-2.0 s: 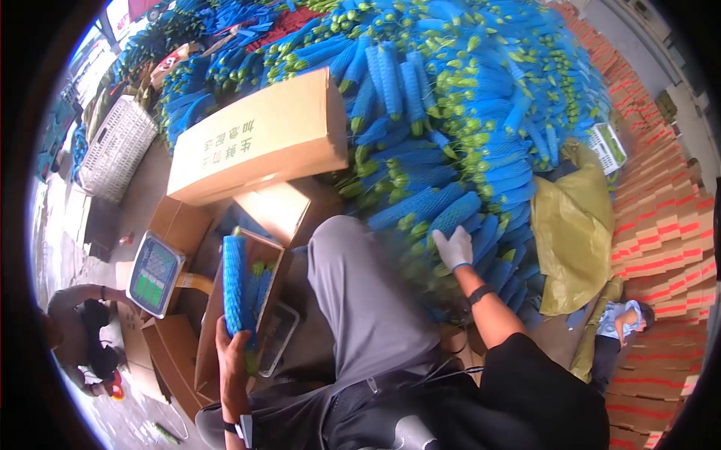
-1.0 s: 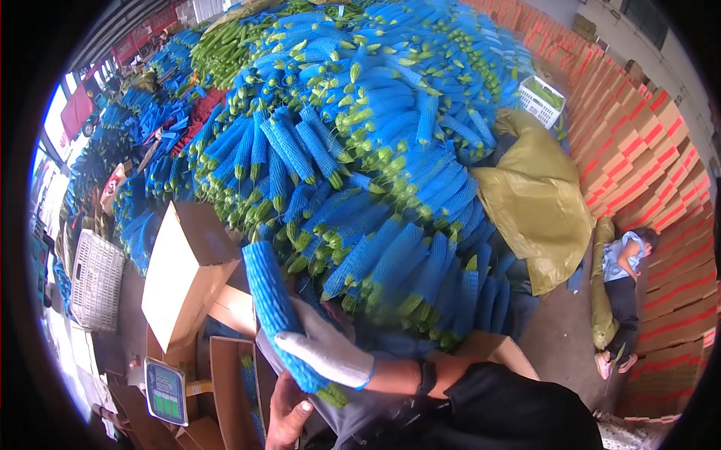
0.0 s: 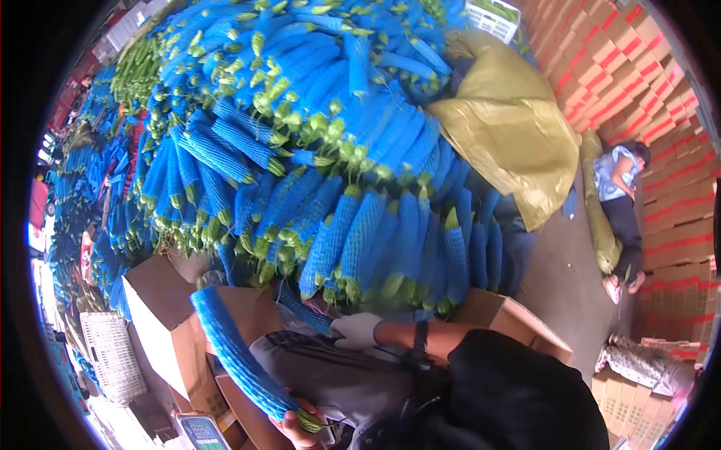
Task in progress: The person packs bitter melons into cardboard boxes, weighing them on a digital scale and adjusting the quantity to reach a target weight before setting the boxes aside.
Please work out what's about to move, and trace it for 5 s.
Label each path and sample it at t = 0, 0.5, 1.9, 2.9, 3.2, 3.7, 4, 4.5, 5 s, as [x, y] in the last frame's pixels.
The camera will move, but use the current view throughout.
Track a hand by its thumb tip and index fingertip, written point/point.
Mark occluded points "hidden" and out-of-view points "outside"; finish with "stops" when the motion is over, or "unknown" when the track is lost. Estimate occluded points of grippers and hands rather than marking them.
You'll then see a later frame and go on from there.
bitter melon in blue foam net: [242, 360] [223, 373] [224, 364] [206, 404] [211, 413] [212, 399] [212, 398] [224, 379] [223, 388]
bitter melon in blue foam net: [455, 256] [455, 256] [437, 250] outside outside outside outside [256, 444] [234, 435]
left hand: [287, 411]/[284, 388] [280, 419]/[275, 395] [286, 409]/[284, 398] outside outside outside outside outside outside
right hand: [338, 345]/[337, 332] [349, 323]/[347, 312] [439, 265]/[425, 259] outside/[247, 449] [273, 448]/[246, 431] outside/[243, 441] [260, 449]/[242, 431] [268, 432]/[263, 424] outside/[231, 434]

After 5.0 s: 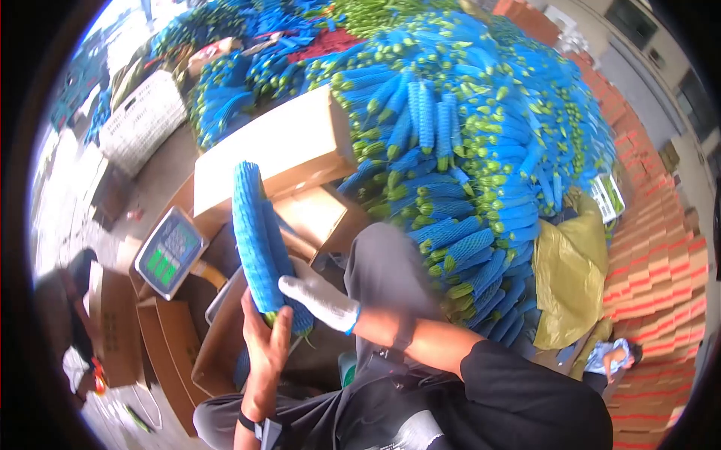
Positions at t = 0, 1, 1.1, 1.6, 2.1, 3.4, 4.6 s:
empty cardboard box with green print: [276, 152] [276, 152] [276, 152] [276, 152] [276, 152] [427, 135] [443, 162]
empty cardboard box with green print: [319, 219] [319, 219] [319, 219] [319, 219] [319, 219] [319, 219] [282, 192]
bitter melon in blue foam net: [255, 238] hidden hidden hidden [247, 350] stops
bitter melon in blue foam net: [282, 264] [507, 269] [498, 285] [482, 277] stops
left hand: [285, 307]/[258, 282] [331, 318]/[317, 292] [331, 316]/[320, 292] [330, 308]/[320, 287] [327, 319]/[316, 293] [320, 334]/[306, 305] [316, 336]/[301, 307]
right hand: [277, 282]/[271, 262] [493, 277]/[502, 282] [482, 299]/[501, 307] [484, 311]/[498, 319] [420, 210]/[432, 188] [468, 193]/[476, 182] [325, 218]/[330, 189]

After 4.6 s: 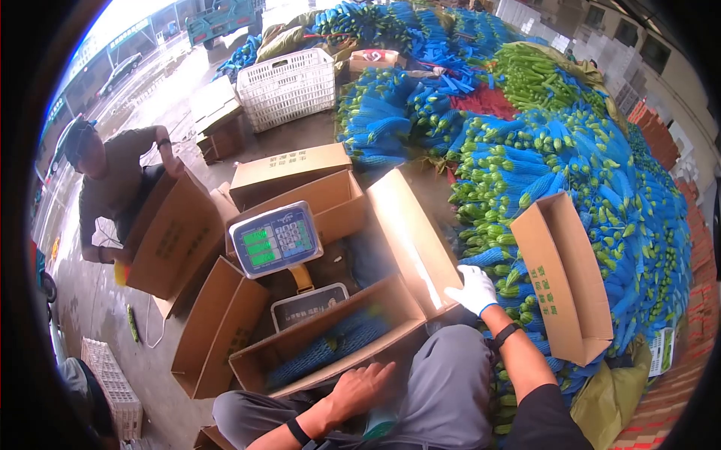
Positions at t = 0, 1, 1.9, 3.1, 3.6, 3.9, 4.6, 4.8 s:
empty cardboard box with green print: [413, 242] [420, 242] [423, 249] [639, 378] [600, 406] [594, 416] stops
left hand: [389, 395]/[390, 364] [384, 399]/[385, 366] [387, 393]/[392, 360] [384, 383]/[387, 356] [315, 365]/[315, 345] [253, 347]/[250, 347] [269, 349]/[263, 349] [269, 342]/[263, 342]
right hand: [448, 292]/[463, 267] [463, 263]/[468, 264] [477, 268]/[470, 273] [629, 412]/[635, 414] outside [531, 445]/[530, 444] [519, 417]/[515, 439] [517, 421]/[520, 439]

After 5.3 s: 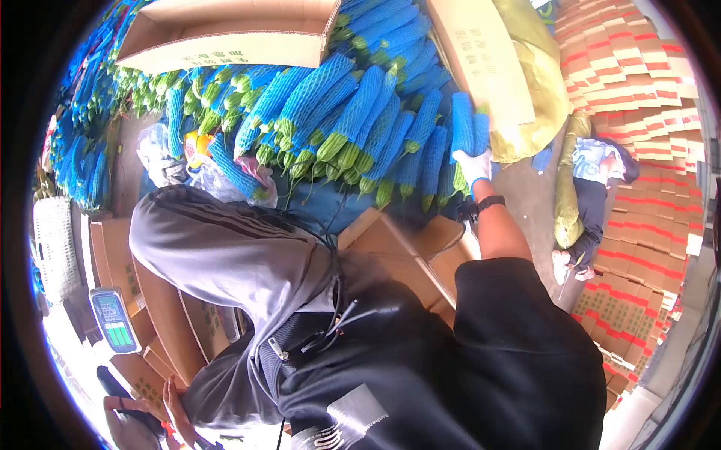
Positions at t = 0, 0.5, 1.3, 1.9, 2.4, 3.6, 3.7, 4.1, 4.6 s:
bitter melon in blue foam net: [481, 137] [476, 152] [476, 152] [476, 152] [476, 152] hidden hidden hidden hidden
bitter melon in blue foam net: [433, 163] [433, 163] [433, 163] [436, 147] [436, 178] [152, 329] [151, 334] [152, 332] [158, 322]
left hand: [169, 381]/[175, 377] [167, 381]/[170, 376] [172, 382]/[175, 378] [169, 377]/[173, 373] [180, 389]/[181, 382] [194, 410]/[193, 406] stops
right hand: [455, 154]/[486, 150] [385, 191]/[409, 182] [442, 182]/[455, 167] [447, 181]/[447, 152] [493, 188]/[475, 173] [182, 327]/[153, 304] [177, 330]/[148, 307] [174, 327]/[145, 304] [176, 331]/[154, 303]

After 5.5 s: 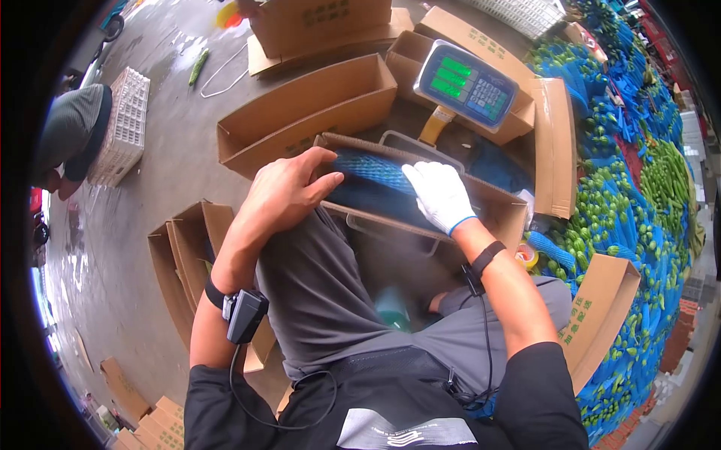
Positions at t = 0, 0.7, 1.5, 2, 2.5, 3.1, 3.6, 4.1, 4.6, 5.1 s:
long cardboard box with melons: [417, 193] [417, 193] [417, 193] [417, 193] [417, 193] [417, 193] [420, 198] [413, 201] [322, 201] [286, 254]
bitter melon in blue foam net: [378, 200] [378, 200] [378, 200] [378, 200] [378, 200] [378, 200] [378, 200] [343, 221] [312, 240] [301, 286]
bitter melon in blue foam net: [377, 173] [395, 178] [395, 178] [395, 178] [395, 178] [395, 178] [395, 178] [398, 185] [305, 209] [281, 279]
left hand: [335, 175]/[329, 156] [332, 161]/[329, 145] [306, 167]/[315, 156] [303, 164]/[313, 153] [306, 161]/[315, 151] [307, 149]/[318, 147] [321, 160]/[307, 152] [309, 169]/[303, 165] [249, 276]/[249, 275] [281, 350]/[288, 354]
right hand: [420, 188]/[410, 173] [477, 284]/[478, 248] [540, 258]/[544, 234] [538, 254]/[540, 231] [538, 254]/[540, 230] [541, 254]/[543, 232] [546, 250]/[546, 231] [552, 239]/[547, 224] [548, 243]/[547, 227] [543, 239]/[543, 222]

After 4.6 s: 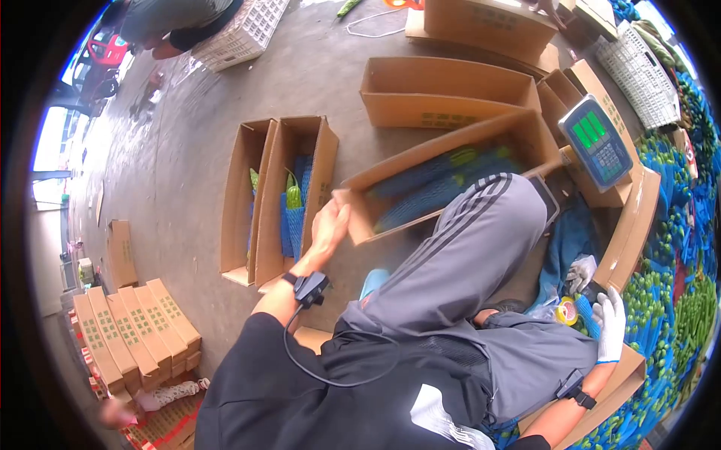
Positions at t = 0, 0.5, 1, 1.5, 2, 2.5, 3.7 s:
long cardboard box with melons: [445, 174] [374, 206] [380, 210] [298, 220] [286, 197] [286, 197] hidden
empty open cardboard box: [448, 94] [448, 94] [448, 94] [448, 94] [448, 94] [449, 109] [523, 201]
bitter melon in blue foam net: [417, 204] [370, 243] [368, 245] hidden hidden hidden hidden
bitter melon in blue foam net: [422, 173] [354, 227] [356, 221] [288, 238] hidden hidden hidden
left hand: [347, 205]/[343, 204] [323, 291]/[327, 298] [348, 212]/[340, 207] [262, 227]/[255, 223] [378, 137]/[378, 111] [416, 131]/[414, 132] [519, 193]/[517, 191]
right hand: [609, 300]/[610, 288] [606, 294]/[609, 282] [604, 296]/[609, 282] [599, 298]/[605, 284] [596, 298]/[603, 283] [597, 317]/[607, 304] [547, 393]/[548, 388]

